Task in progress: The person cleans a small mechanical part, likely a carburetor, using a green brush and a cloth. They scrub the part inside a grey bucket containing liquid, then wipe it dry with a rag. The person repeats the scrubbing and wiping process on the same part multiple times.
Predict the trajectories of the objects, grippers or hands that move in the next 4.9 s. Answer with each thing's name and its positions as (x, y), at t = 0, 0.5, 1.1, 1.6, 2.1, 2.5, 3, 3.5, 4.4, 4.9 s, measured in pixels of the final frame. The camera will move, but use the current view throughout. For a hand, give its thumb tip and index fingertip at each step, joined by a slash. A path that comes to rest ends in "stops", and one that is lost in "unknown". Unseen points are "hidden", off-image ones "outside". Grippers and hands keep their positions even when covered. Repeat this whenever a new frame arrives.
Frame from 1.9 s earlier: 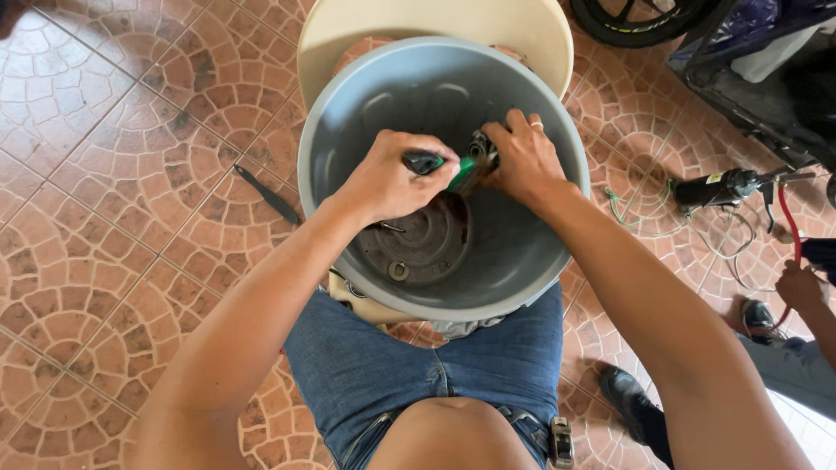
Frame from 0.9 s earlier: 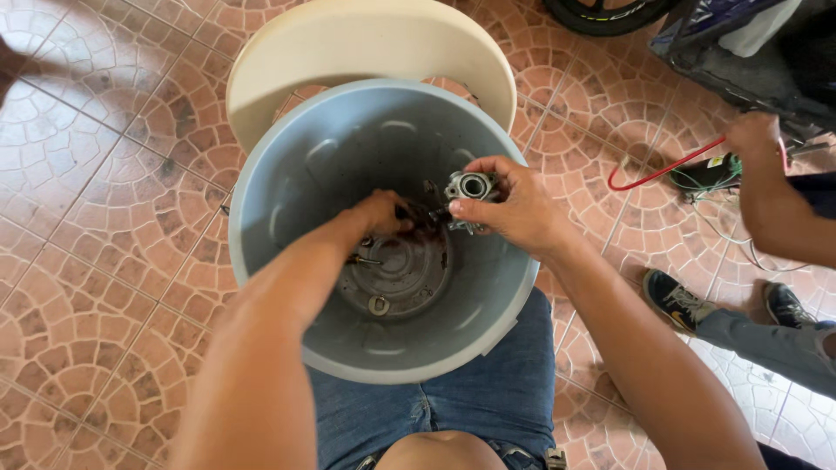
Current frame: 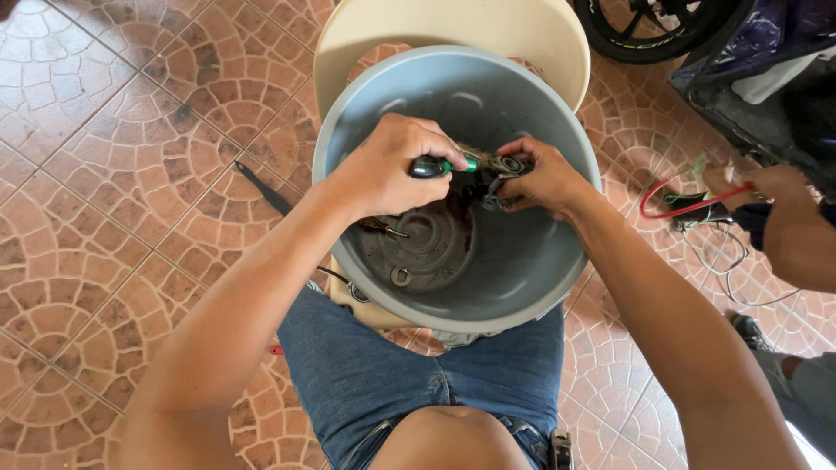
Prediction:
green and black paintbrush: (451, 164) (449, 167) (445, 170) (448, 171) (431, 124) (433, 173) (427, 145) (477, 176) (457, 174) (451, 155)
left hand: (448, 184)/(463, 170) (439, 180)/(457, 169) (440, 187)/(459, 176) (438, 182)/(459, 173) (425, 141)/(429, 131) (440, 183)/(440, 169) (441, 146)/(441, 137) (485, 184)/(483, 177) (450, 178)/(450, 174) (441, 150)/(444, 149)
right hand: (499, 193)/(498, 157) (496, 192)/(488, 160) (500, 192)/(485, 159) (499, 194)/(482, 162) (517, 195)/(506, 160) (508, 197)/(518, 156) (500, 192)/(505, 151) (491, 188)/(499, 154) (481, 187)/(489, 151) (487, 177)/(492, 152)

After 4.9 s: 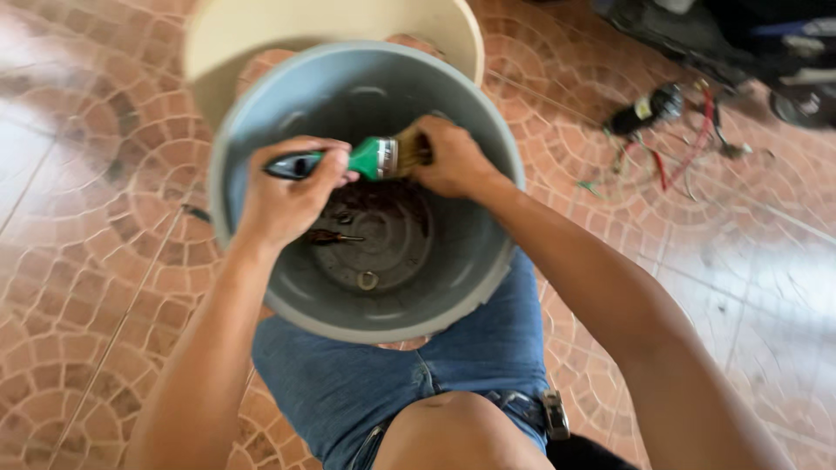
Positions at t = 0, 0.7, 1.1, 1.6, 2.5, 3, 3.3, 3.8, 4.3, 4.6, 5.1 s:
green and black paintbrush: (355, 159) (381, 170) (344, 121) (375, 173) (362, 138) (357, 119) (353, 149) (352, 137) (355, 162) (369, 162) (355, 136)
metal carburetor: (423, 150) (438, 173) (442, 167) (439, 154) (445, 149) (435, 151) (431, 158) (438, 149) (436, 151) (437, 146) (440, 138)
left hand: (342, 157)/(347, 155) (390, 181)/(380, 165) (343, 119)/(347, 110) (382, 183)/(380, 176) (364, 127)/(361, 132) (352, 107)/(356, 123) (361, 157)/(336, 145) (368, 139)/(352, 147) (359, 156)/(359, 160) (369, 151)/(374, 158) (353, 124)/(359, 131)
right hand: (410, 167)/(409, 141) (441, 199)/(451, 153) (441, 164)/(444, 139) (446, 159)/(432, 129) (450, 131)/(444, 136) (436, 132)/(436, 141) (440, 143)/(443, 119) (449, 126)/(442, 137) (448, 137)/(437, 144) (447, 131)/(435, 142) (462, 131)/(437, 140)

